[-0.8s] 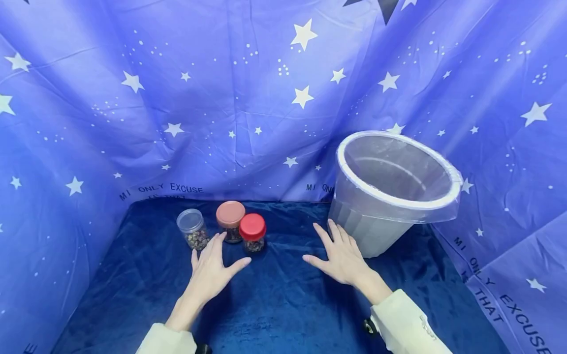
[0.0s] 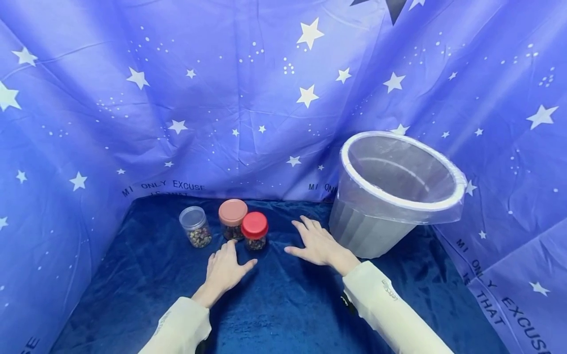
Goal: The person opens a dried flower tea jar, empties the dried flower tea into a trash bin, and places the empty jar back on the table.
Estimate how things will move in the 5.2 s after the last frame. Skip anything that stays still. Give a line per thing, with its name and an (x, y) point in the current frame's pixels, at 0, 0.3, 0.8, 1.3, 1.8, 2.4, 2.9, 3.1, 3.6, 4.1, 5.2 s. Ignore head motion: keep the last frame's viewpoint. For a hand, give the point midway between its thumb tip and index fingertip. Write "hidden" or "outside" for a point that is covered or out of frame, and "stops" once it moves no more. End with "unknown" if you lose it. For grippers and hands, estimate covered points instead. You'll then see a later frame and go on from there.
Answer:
clear jar of dried flower tea: (256, 237) (256, 237) (256, 237) (256, 241) (263, 243) (268, 242) (278, 241) (279, 245) (285, 252) stops
red jar lid: (255, 224) (255, 224) (255, 224) (257, 225) (267, 229) (277, 228) (293, 229) (292, 232) (294, 241) stops
left hand: (252, 251) (258, 250) (260, 246) (263, 246) (269, 245) (275, 245) (281, 245) (285, 244) (293, 252) (291, 254) (288, 252)
right hand: (296, 235) (288, 231) (267, 225) (261, 224) (270, 225) (282, 224) (299, 222) (299, 225) (299, 234) stops

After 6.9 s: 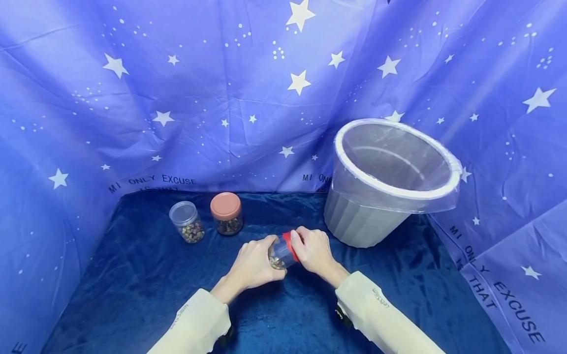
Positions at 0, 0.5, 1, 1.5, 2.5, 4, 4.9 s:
left hand: (289, 258) (287, 249) (282, 246) (277, 250) (287, 265) (283, 248) (279, 253)
right hand: (301, 239) (298, 232) (292, 237) (293, 238) (293, 241) (295, 235) (287, 241)

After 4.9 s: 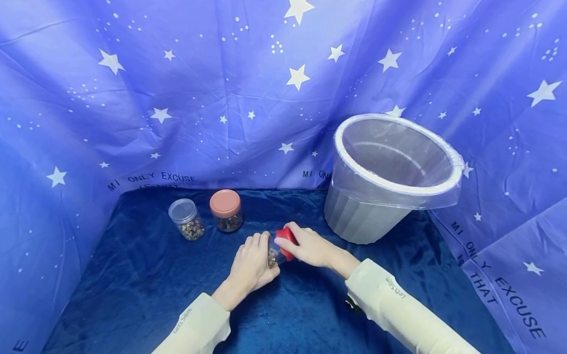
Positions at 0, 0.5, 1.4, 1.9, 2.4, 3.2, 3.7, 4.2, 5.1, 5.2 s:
right hand: (286, 239) (287, 251) (290, 220) (284, 235) (287, 244) (288, 223) (292, 236) (287, 235) (287, 247) (287, 248)

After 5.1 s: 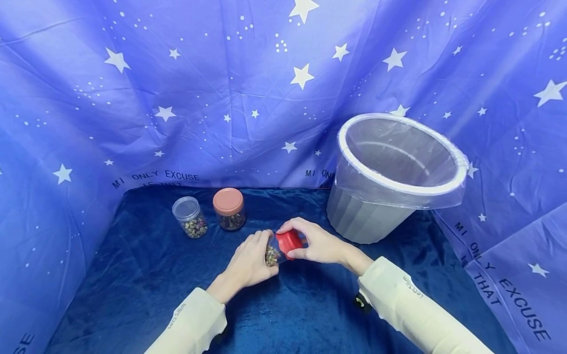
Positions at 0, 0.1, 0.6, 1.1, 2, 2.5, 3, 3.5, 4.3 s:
red jar lid: (289, 243) (290, 243) (296, 238) (310, 233) (331, 239) (335, 251) (334, 257) stops
right hand: (290, 246) (290, 247) (296, 242) (309, 236) (333, 241) (338, 253) (337, 259) (336, 263) (335, 264)

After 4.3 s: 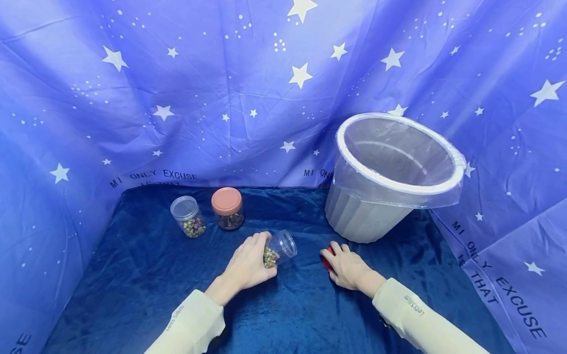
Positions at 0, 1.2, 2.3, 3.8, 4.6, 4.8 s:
clear jar of dried flower tea: (277, 249) (277, 246) (272, 220) (273, 213) stops
left hand: (281, 253) (280, 250) (275, 223) (277, 216) (282, 218) (281, 217)
right hand: (333, 263) (321, 240) (331, 181) (454, 141) (472, 156) (469, 160)

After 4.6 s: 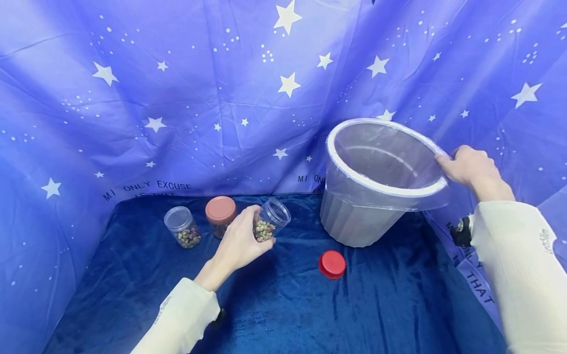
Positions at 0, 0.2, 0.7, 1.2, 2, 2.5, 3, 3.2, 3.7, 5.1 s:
clear jar of dried flower tea: (270, 219) (270, 218) (266, 213) (265, 196) (280, 158) (291, 143) (307, 134) (313, 135) (333, 142) (350, 151)
left hand: (275, 224) (274, 223) (274, 219) (274, 202) (283, 164) (290, 152) (300, 140) (306, 141) (322, 142) (346, 133)

